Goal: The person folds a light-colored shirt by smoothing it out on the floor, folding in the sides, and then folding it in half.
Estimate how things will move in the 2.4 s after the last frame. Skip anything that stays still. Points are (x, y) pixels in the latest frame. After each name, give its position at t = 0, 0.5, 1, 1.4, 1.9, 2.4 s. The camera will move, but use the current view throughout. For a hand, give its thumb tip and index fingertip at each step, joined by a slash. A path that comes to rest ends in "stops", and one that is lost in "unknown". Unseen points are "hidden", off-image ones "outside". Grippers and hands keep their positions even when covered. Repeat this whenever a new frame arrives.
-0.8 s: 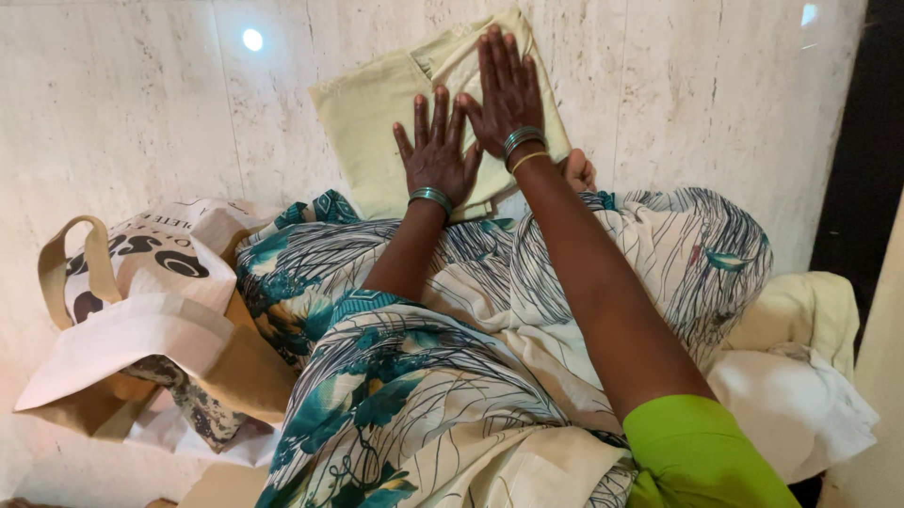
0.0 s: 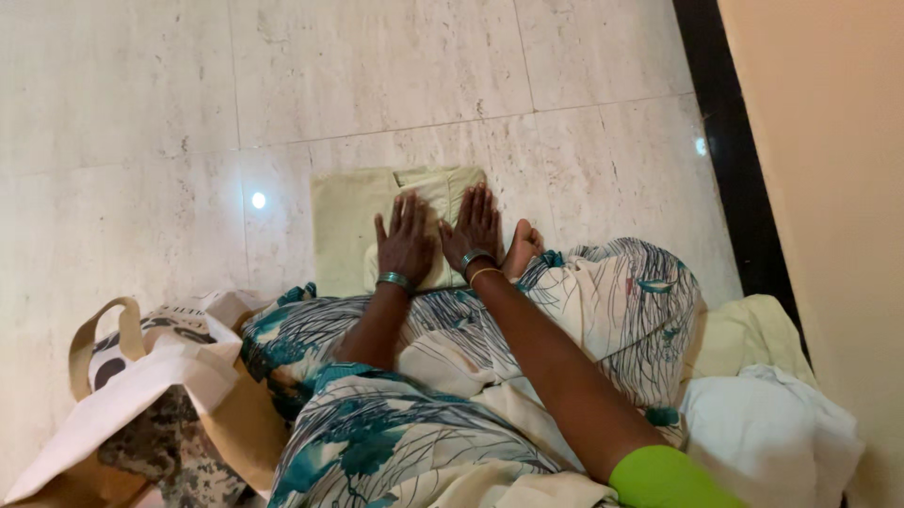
right hand: (440, 220)/(473, 186) (464, 195)/(489, 168) (432, 218)/(446, 177) (453, 180)/(477, 150) (430, 232)/(444, 195) (448, 184)/(471, 155)

